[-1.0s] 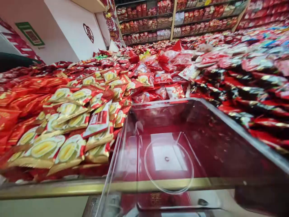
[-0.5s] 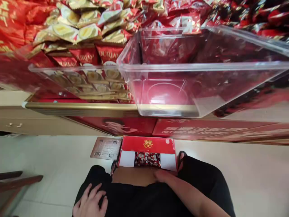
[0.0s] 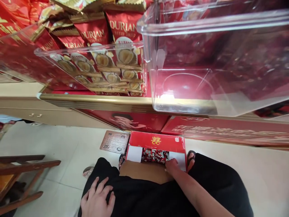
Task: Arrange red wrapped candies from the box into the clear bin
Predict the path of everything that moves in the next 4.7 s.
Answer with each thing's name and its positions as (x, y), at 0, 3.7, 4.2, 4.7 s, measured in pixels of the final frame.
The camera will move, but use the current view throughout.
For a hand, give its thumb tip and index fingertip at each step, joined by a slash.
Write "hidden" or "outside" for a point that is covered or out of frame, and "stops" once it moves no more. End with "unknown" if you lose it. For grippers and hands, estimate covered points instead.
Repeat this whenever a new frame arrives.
red cardboard box of candies: (154, 157) hidden outside outside
left hand: (110, 193)/(113, 189) outside unknown

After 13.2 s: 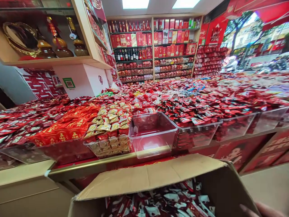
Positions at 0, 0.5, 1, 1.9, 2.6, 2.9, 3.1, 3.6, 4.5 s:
red cardboard box of candies: hidden (159, 196) (154, 191) stops
small stack of red-and-white wrapped candies: hidden hidden (161, 167) (152, 164) (138, 177) (146, 178) (148, 179) (152, 182) (153, 171)

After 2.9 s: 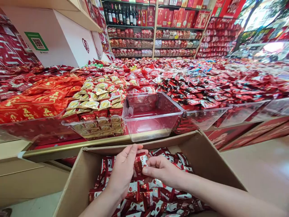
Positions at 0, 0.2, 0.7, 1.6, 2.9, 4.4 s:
small stack of red-and-white wrapped candies: (140, 164) (142, 164) (146, 166) (147, 157) (153, 159) (151, 156)
left hand: (138, 144)/(142, 146) (142, 146)/(143, 144) (148, 155)/(146, 149) (144, 146)/(146, 144) (160, 163)/(161, 169) (162, 163)/(153, 146)
right hand: (142, 172)/(146, 177) (148, 170)/(149, 177) (152, 166)/(150, 170) (155, 149)/(152, 152) (160, 138)/(169, 150) (155, 156)/(158, 156)

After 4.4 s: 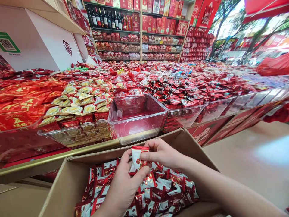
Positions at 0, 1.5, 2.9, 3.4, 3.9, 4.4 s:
small stack of red-and-white wrapped candies: (140, 158) (135, 150) (122, 122) stops
red-and-white wrapped candy: hidden hidden hidden hidden (138, 155) (139, 161)
left hand: (148, 163)/(141, 148) (131, 151)/(130, 146) (130, 177)/(132, 172) (118, 166)/(119, 165) (131, 154)/(130, 152) (135, 158)/(134, 152)
right hand: (140, 157)/(145, 157) (140, 152)/(141, 155) (119, 117)/(121, 117) (141, 176)/(143, 181) (140, 157)/(140, 161) (141, 148)/(151, 158)

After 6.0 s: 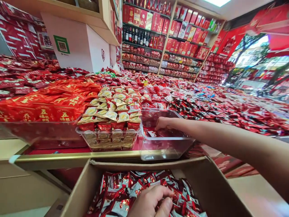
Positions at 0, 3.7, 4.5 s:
left hand: (171, 200)/(175, 197) (119, 176)/(116, 174) (184, 197)/(173, 180)
right hand: (155, 131)/(155, 132) (178, 161)/(171, 160) (182, 170)/(186, 187)

